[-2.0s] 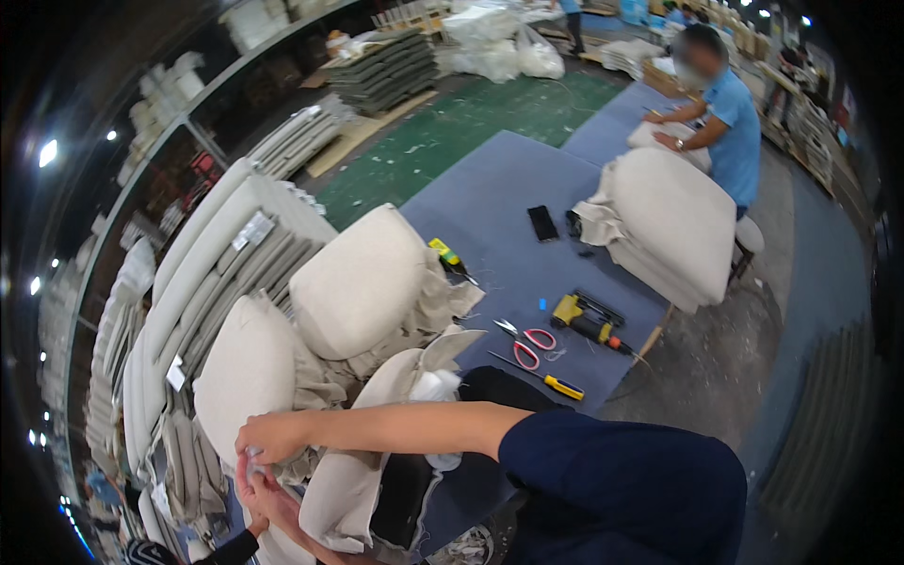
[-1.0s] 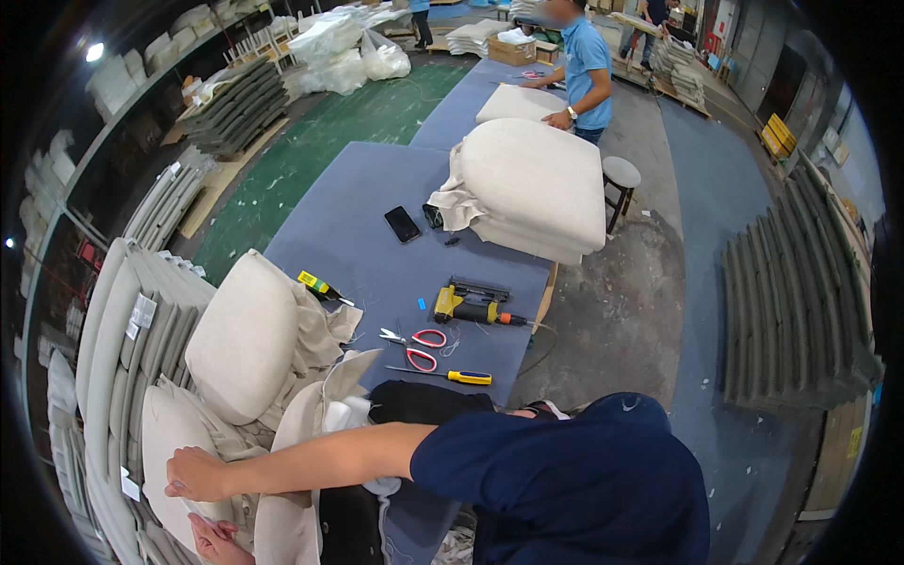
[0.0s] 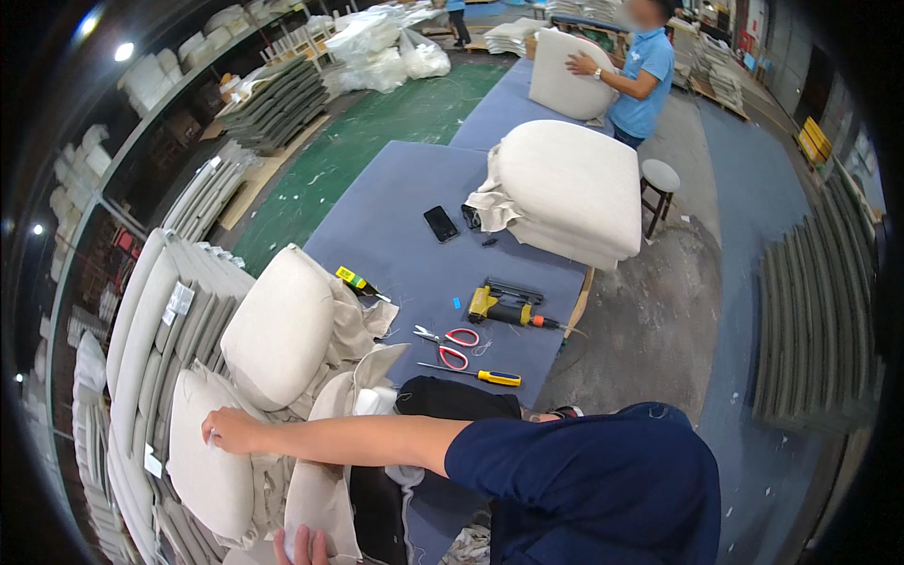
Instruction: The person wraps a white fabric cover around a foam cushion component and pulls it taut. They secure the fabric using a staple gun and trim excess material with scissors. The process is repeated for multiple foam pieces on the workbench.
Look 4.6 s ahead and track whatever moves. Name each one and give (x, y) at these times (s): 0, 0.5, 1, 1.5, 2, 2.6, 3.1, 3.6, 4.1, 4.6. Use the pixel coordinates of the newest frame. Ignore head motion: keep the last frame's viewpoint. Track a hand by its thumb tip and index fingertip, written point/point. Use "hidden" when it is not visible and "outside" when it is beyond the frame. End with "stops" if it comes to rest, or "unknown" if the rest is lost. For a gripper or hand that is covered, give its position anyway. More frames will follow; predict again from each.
cream fabric-covered seat cushion with black backing: (347, 477) (344, 472) (337, 508) (333, 492) (321, 486) (332, 505) (335, 514) (330, 506) (365, 511) (398, 485)
thin metal tucking tool with yellow handle: hidden hidden hidden hidden hidden hidden (294, 505) (319, 515) hidden hidden
wad of white fiber stuffing: (292, 544) (280, 519) hidden hidden hidden hidden hidden hidden (301, 545) (335, 538)
small tuft of white fiber stuffing: (213, 438) (257, 449) (272, 450) (282, 516) hidden hidden hidden hidden hidden hidden
left hand: (341, 548)/(317, 534) (316, 519)/(301, 514) (272, 510)/(260, 502) (269, 533)/(258, 526) (243, 530)/(236, 523) (267, 530)/(256, 523) (285, 540)/(272, 536) (312, 552)/(297, 544) outside/(318, 543) (429, 559)/(356, 527)
right hand: (216, 441)/(214, 442) (257, 440)/(242, 433) (265, 452)/(257, 436) (283, 521)/(274, 508) (440, 356)/(441, 354) (353, 351)/(343, 350) (298, 506)/(301, 497) (317, 522)/(321, 517) (385, 522)/(379, 521) (429, 520)/(427, 508)

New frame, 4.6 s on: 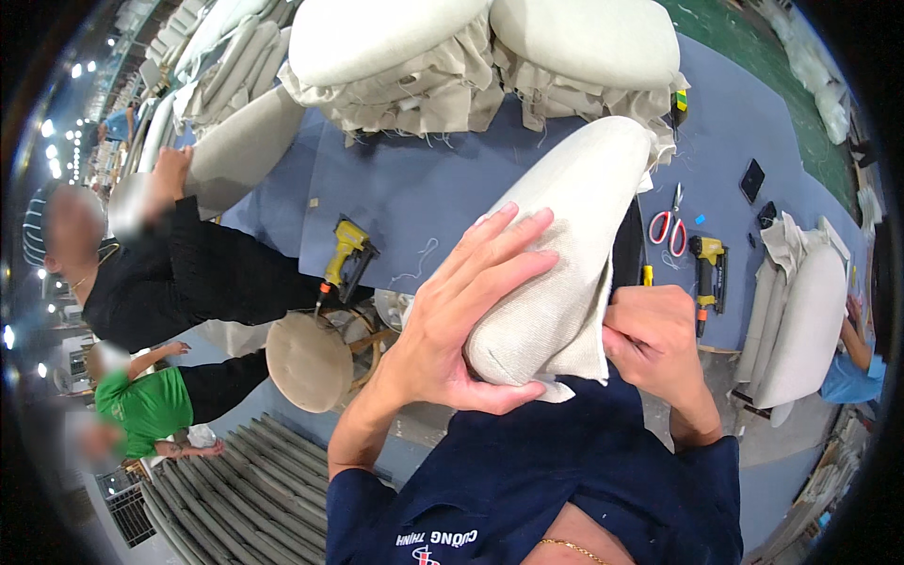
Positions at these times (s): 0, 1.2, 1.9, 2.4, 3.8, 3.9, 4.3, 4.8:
cream fabric-covered seat cushion with black backing: (558, 247) (557, 258) (559, 260) (574, 278) (579, 285) (575, 279) (571, 235) (553, 214)
thin metal tucking tool with yellow handle: hidden hidden hidden hidden hidden hidden (686, 283) (479, 18)
wad of white fiber stuffing: (487, 219) (502, 283) (505, 278) (569, 287) (586, 312) (579, 303) (590, 238) (564, 267)
left hand: (532, 371)/(552, 254) (546, 373)/(526, 275) (543, 369)/(540, 316) (616, 395)/(596, 304) (631, 401)/(606, 332) (627, 395)/(604, 328) (597, 340)/(598, 297) (558, 318)/(563, 305)
right hand: (582, 336)/(602, 329) (588, 356)/(602, 326) (613, 357)/(600, 329) (641, 388)/(651, 365) (638, 390)/(649, 374) (631, 392)/(643, 373) (679, 276)/(696, 275) (459, 36)/(471, 44)

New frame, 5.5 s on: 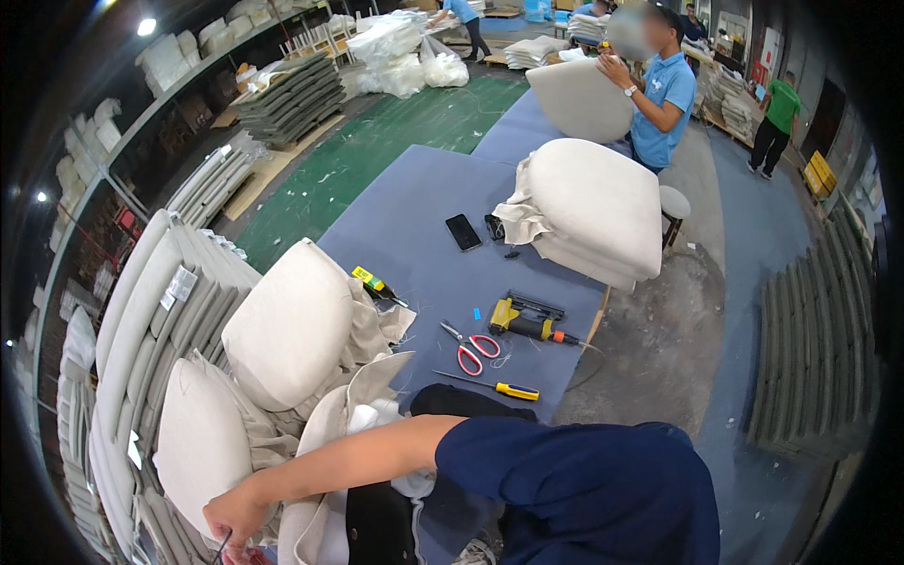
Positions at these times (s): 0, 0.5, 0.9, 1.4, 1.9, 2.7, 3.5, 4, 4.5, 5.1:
cream fabric-covered seat cushion with black backing: (346, 480) (346, 480) (346, 480) (377, 482) (409, 528) (373, 541) (360, 524) (333, 521) (343, 562) (343, 562)
thin metal tucking tool with yellow handle: (226, 540) (208, 509) (194, 481) (211, 448) (198, 484) (188, 443) hidden hidden (327, 450) (332, 401)
wad of white fiber stuffing: hidden hidden (235, 525) (227, 471) (219, 505) (192, 460) (347, 485) (385, 470) (289, 485) (322, 442)
left hand: (249, 550)/(222, 548) outside/(243, 557) (250, 550)/(245, 550) (404, 543)/(348, 562) (414, 555)/outside outside (304, 509)/(323, 516) (250, 510)/(269, 517) (299, 536)/(267, 527) (287, 547)/(281, 544)
right hand: (243, 560)/(246, 538) (249, 562)/(258, 546) (195, 493)/(214, 488) (199, 452)/(220, 447) (215, 516)/(218, 505) (179, 467)/(192, 453) (340, 502)/(349, 488) (393, 476)/(397, 475) (298, 500)/(305, 490) (296, 411)/(311, 449)

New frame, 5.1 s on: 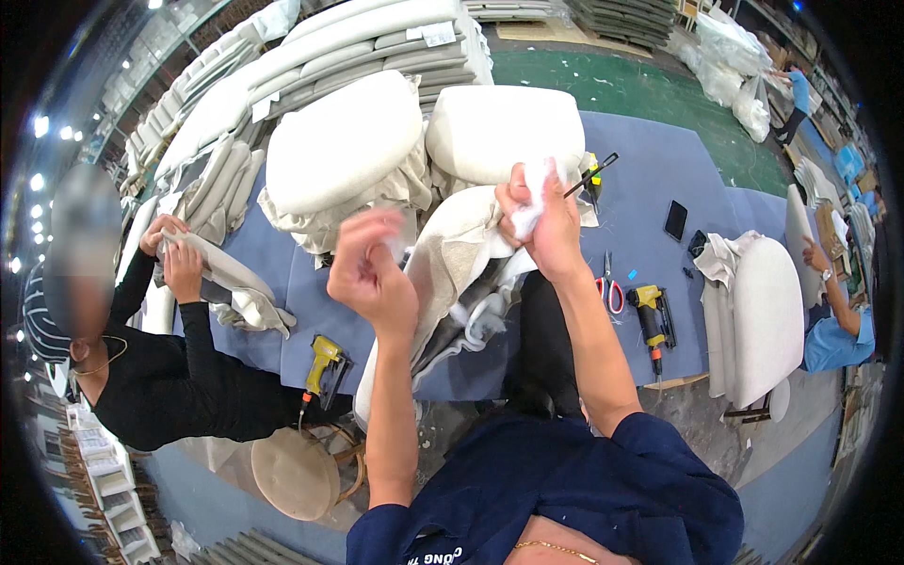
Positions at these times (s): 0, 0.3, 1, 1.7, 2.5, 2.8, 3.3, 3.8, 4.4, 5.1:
cream fabric-covered seat cushion with black backing: (445, 290) (446, 287) (477, 265) (472, 271) (464, 271) (448, 269) (462, 265) (462, 304) (468, 310) (512, 299)
thin metal tucking tool with yellow handle: (579, 184) (604, 198) (562, 246) (493, 214) (480, 276) (509, 278) (502, 287) (542, 274) (569, 298) hidden
wad of white fiber stuffing: (533, 198) (542, 205) (485, 253) (466, 248) (469, 255) hidden hidden hidden hidden hidden
left hand: (390, 232)/(392, 224) (469, 239)/(448, 236) (451, 218)/(426, 241) (456, 240)/(439, 251) (468, 253)/(448, 259) (460, 246)/(442, 253) (480, 260)/(460, 267) (532, 266)/(512, 277) (548, 285)/(527, 289) (584, 295)/(601, 263)
right hand: (547, 160)/(515, 194) (554, 173)/(526, 191) (489, 241)/(483, 233) (468, 248)/(481, 235) (482, 287)/(478, 278) (516, 299)/(511, 287) (501, 297)/(496, 287) (542, 284)/(536, 275) (567, 309)/(560, 304) (597, 332)/(596, 331)

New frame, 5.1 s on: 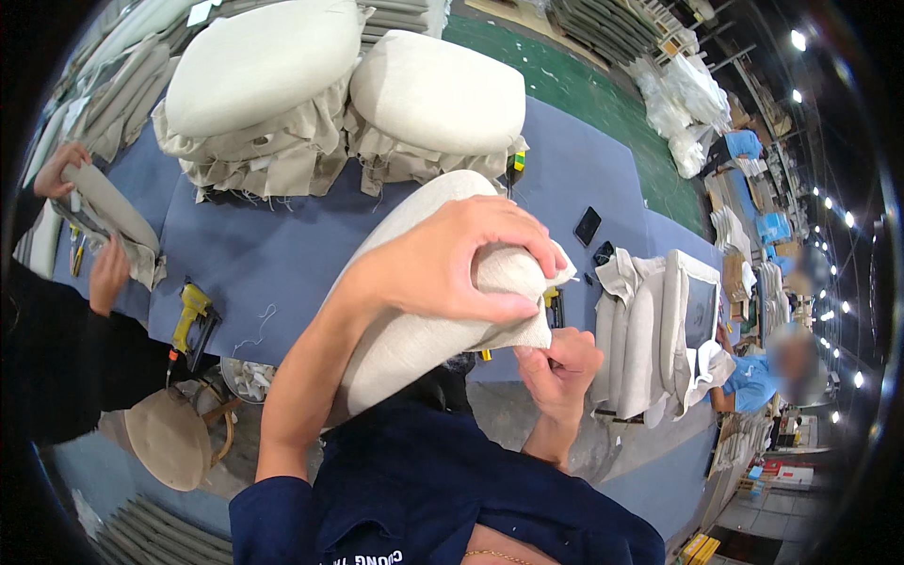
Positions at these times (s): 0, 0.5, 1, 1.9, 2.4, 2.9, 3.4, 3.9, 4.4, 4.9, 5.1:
cream fabric-covered seat cushion with black backing: (424, 297) (453, 286) (468, 284) (465, 284) (450, 289) (439, 290) (444, 296) (449, 296) (437, 289) (399, 293) (382, 301)
left hand: (513, 307)/(543, 275) (531, 317)/(550, 293) (532, 321)/(553, 297) (499, 321)/(518, 295) (509, 323)/(526, 299) (499, 328)/(522, 301) (510, 346)/(537, 316) (500, 353)/(534, 315) (501, 345)/(529, 306) (501, 335)/(519, 295) (495, 339)/(511, 299)
right hand: (513, 346)/(512, 344) (522, 363)/(523, 364) (517, 354)/(511, 358) (477, 362)/(485, 389) (496, 365)/(497, 377) (499, 382)/(505, 390) (524, 380)/(521, 394) (523, 375)/(536, 389) (519, 368)/(531, 382) (506, 371)/(512, 390) (510, 375)/(519, 391)

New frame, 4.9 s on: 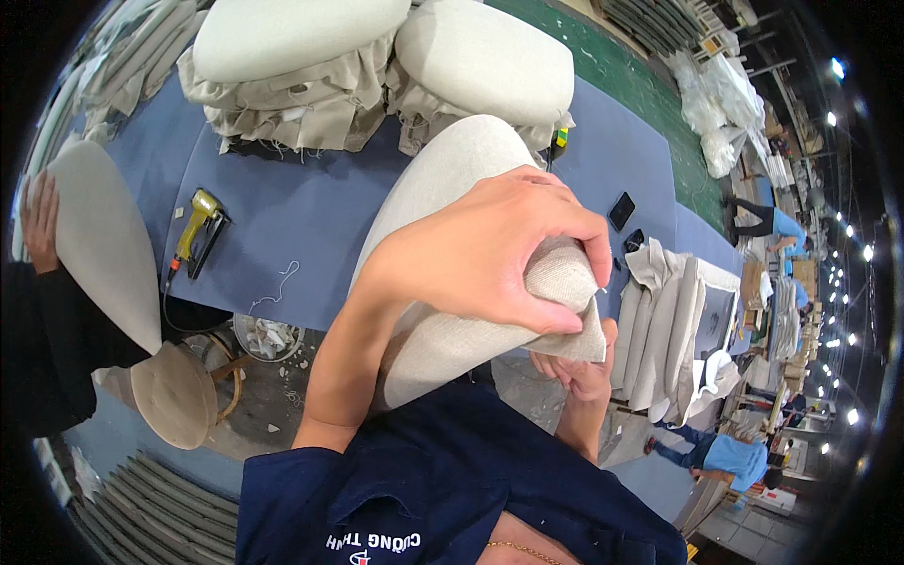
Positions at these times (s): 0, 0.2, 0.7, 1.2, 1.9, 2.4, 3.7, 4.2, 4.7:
cream fabric-covered seat cushion with black backing: (459, 261) (439, 269) (359, 271) (307, 312) (262, 312) (323, 321) (354, 284) (463, 191) (478, 153)
thin metal tucking tool with yellow handle: hidden hidden (503, 363) (503, 315) hidden hidden hidden hidden hidden
left hand: (564, 317)/(588, 277) (559, 321)/(581, 280) (378, 327)/(384, 246) (330, 372)/(268, 355) (276, 334)/(221, 335) (388, 309)/(308, 282) (373, 378)/(313, 354) (426, 284)/(373, 222) (400, 283)/(383, 204)
right hand: (556, 353)/(556, 372) (559, 358)/(562, 374) (515, 384)/(537, 389) (509, 336)/(523, 352) (531, 282)/(533, 283) (509, 177)/(493, 150) (368, 246)/(337, 215) (482, 173)/(461, 147) (430, 192)/(415, 157)

